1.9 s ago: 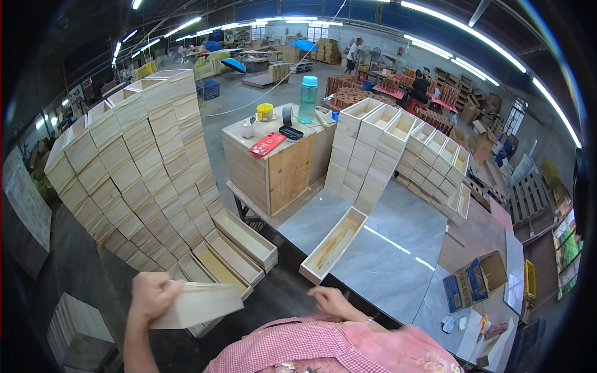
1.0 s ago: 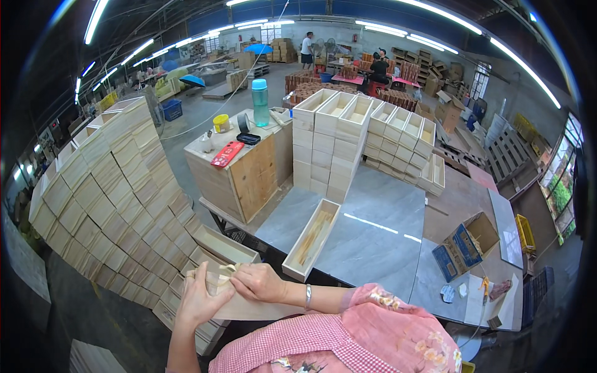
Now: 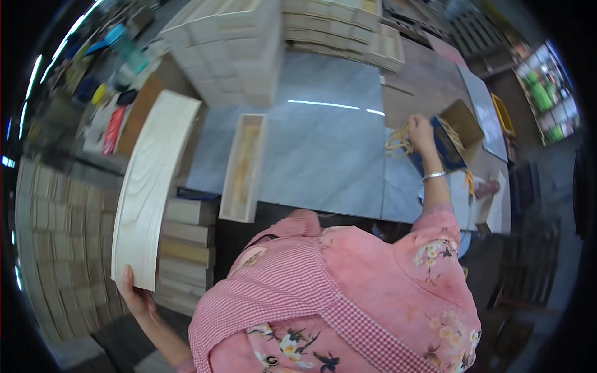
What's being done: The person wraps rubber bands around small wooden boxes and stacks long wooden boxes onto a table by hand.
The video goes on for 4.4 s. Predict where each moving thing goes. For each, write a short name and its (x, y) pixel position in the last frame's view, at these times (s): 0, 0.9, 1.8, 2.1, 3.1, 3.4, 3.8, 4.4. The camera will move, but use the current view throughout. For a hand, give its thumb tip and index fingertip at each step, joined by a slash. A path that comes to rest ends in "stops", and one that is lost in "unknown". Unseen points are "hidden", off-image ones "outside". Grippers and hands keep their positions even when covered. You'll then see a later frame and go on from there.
long pale wooden box: (152, 186) (241, 153) (242, 158) (244, 157) (243, 151) stops
long pale wooden box: (188, 211) (188, 211) (188, 211) (188, 211) (173, 204) (162, 207) (179, 276) (202, 309)
left hand: (126, 269)/(125, 256) (243, 219)/(201, 215) (253, 223)/(248, 225) (254, 218)/(250, 221) (209, 218)/(209, 216) (175, 213)/(175, 212) (148, 286)/(157, 293) (184, 310)/(190, 311)
right hand: (413, 118)/(413, 120) (291, 131)/(286, 114) (273, 122)/(270, 118) (279, 119)/(274, 115) (349, 222)/(354, 219) (326, 211)/(330, 207) (240, 255)/(231, 248) (216, 320)/(215, 303)

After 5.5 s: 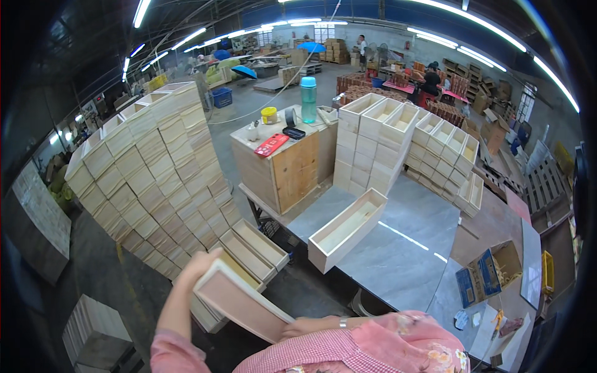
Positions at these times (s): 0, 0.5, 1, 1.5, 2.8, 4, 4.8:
long pale wooden box: (244, 303) (238, 325) (263, 327) (270, 323) (407, 239) (354, 208) (352, 211)
tan rubber bands: hidden (318, 294) (272, 297) (250, 294) (405, 244) (495, 269) hidden
left hand: (219, 253)/(213, 266) (229, 303)/(216, 308) (246, 329)/(226, 297) (259, 319)/(237, 294) (362, 286)/(376, 253) (324, 252)/(308, 225) (325, 260)/(314, 255)
right hand: (290, 338)/(290, 336) (314, 308)/(311, 303) (252, 326)/(255, 320) (257, 294)/(264, 296) (417, 214)/(419, 229) (501, 251)/(507, 254) (384, 207)/(382, 203)

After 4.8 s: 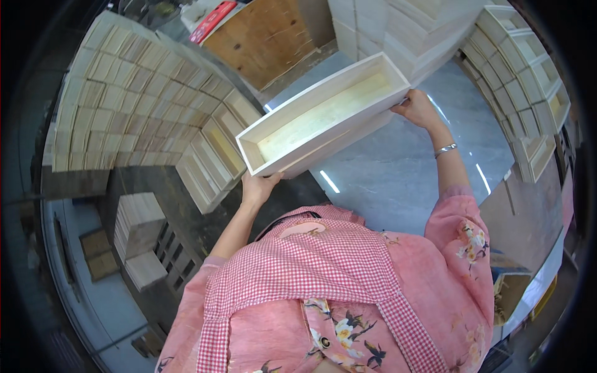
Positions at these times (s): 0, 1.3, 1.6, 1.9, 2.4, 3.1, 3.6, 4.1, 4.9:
long pale wooden box: (194, 187) (194, 187) (192, 182) (191, 187) (192, 187) (204, 235) (248, 225) (239, 211) (197, 264)
left hand: (280, 174)/(270, 163) (250, 183)/(243, 172) (216, 205)/(215, 204) (210, 210)/(213, 211) (215, 210)/(218, 210) (189, 238)/(189, 243) (208, 215)/(214, 216) (187, 192)/(195, 193) (184, 254)/(180, 258)
right hand: (395, 110)/(397, 101) (437, 150)/(439, 153) (415, 252)/(419, 251) (338, 230)/(345, 226) (337, 236)/(344, 229) (210, 244)/(206, 232) (217, 250)/(225, 239) (237, 247)/(246, 243) (200, 253)/(200, 240)

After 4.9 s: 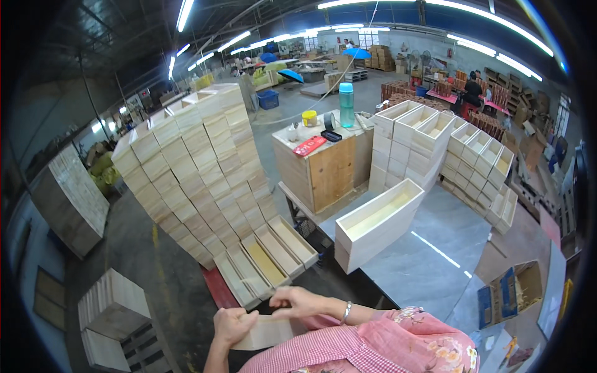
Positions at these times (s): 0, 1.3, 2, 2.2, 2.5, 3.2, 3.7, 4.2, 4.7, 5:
long pale wooden box: (266, 332) (307, 313) (224, 323) (222, 281) (314, 198) (385, 197) (375, 202) (389, 198) stops
tan rubber bands: hidden (305, 283) (353, 290) (378, 317) (385, 307) (469, 288) (515, 291) hidden hidden hidden
left hand: (255, 317)/(242, 325) (284, 337)/(269, 295) (202, 350)/(187, 323) (189, 326)/(169, 305) (271, 267)/(244, 245) (346, 236)/(336, 214) (350, 247)/(332, 227) (345, 251)/(334, 239) stops
right hand: (277, 318)/(275, 308) (315, 272)/(321, 277) (370, 289)/(376, 294) (383, 309)/(387, 312) (393, 300)/(395, 300) (485, 275)/(485, 275) (528, 273)/(531, 273) (419, 202)/(420, 195) stops

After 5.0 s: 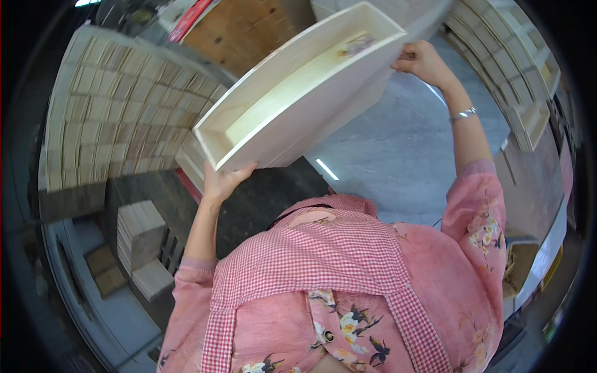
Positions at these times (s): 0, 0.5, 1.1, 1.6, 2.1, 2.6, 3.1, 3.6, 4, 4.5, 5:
long wooden box with dark knot: (189, 170) (189, 170) (199, 173) (170, 209) (193, 260) (224, 242) (203, 228) (182, 270) (187, 272) (209, 264) (152, 263)
tan rubber bands: hidden hidden hidden hidden hidden hidden hidden (217, 219) (211, 220) (205, 222) (327, 217)
left hand: (254, 165)/(239, 145) (246, 186)/(227, 170) (231, 192)/(233, 192) (178, 208)/(176, 210) (185, 240)/(198, 249) (192, 230)/(203, 234) (150, 221)/(165, 223) (172, 257)/(170, 260) (197, 276)/(174, 245) (211, 263)/(190, 232) (140, 300)/(124, 276)
right hand: (397, 66)/(400, 64) (432, 152)/(434, 159) (355, 196)/(361, 198) (286, 201)/(290, 196) (202, 261)/(201, 248) (227, 273)/(238, 266) (245, 252)/(251, 245) (215, 240)/(213, 230) (198, 265)/(198, 258) (205, 216)/(218, 216) (325, 227)/(338, 226)

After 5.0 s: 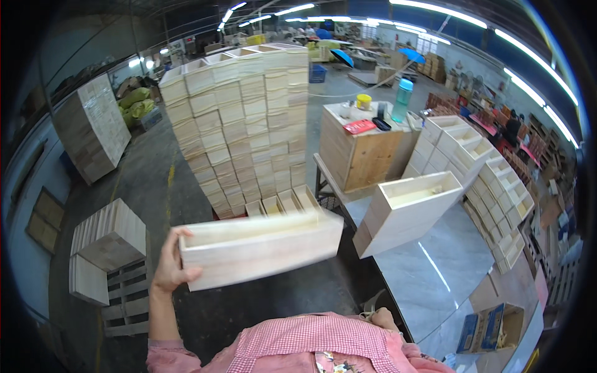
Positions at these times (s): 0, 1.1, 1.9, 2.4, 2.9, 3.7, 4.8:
long wooden box with brown-streaked bottom: (394, 241) (394, 241) (394, 241) (394, 241) (394, 241) (411, 249) (439, 239)
long pale wooden box: (402, 229) (402, 229) (402, 229) (402, 229) (402, 229) (403, 249) (436, 235)
long pale wooden box: (411, 214) (411, 214) (411, 214) (411, 214) (411, 214) (404, 242) (442, 223)
long pale wooden box: (420, 193) (420, 193) (420, 193) (420, 193) (420, 193) (414, 227) (457, 206)
long wooden box with dark knot: (261, 248) (425, 181) (418, 182) (413, 186) (402, 193) (388, 221) (447, 191)
tan rubber bands: (370, 306) (447, 240) (461, 193) (458, 204) (447, 226) (422, 253) (434, 251)
left hand: (203, 274)/(193, 235) (393, 209)/(389, 175) (381, 215)/(371, 199) (383, 216)/(368, 193) (360, 221)/(354, 210) (363, 243)/(370, 247) (426, 221)/(432, 225)
right hand: (369, 313)/(376, 316) (449, 231)/(450, 227) (456, 194)/(458, 194) (456, 196)/(458, 193) (444, 222)/(443, 222) (426, 244)/(429, 239) (448, 235)/(442, 238)

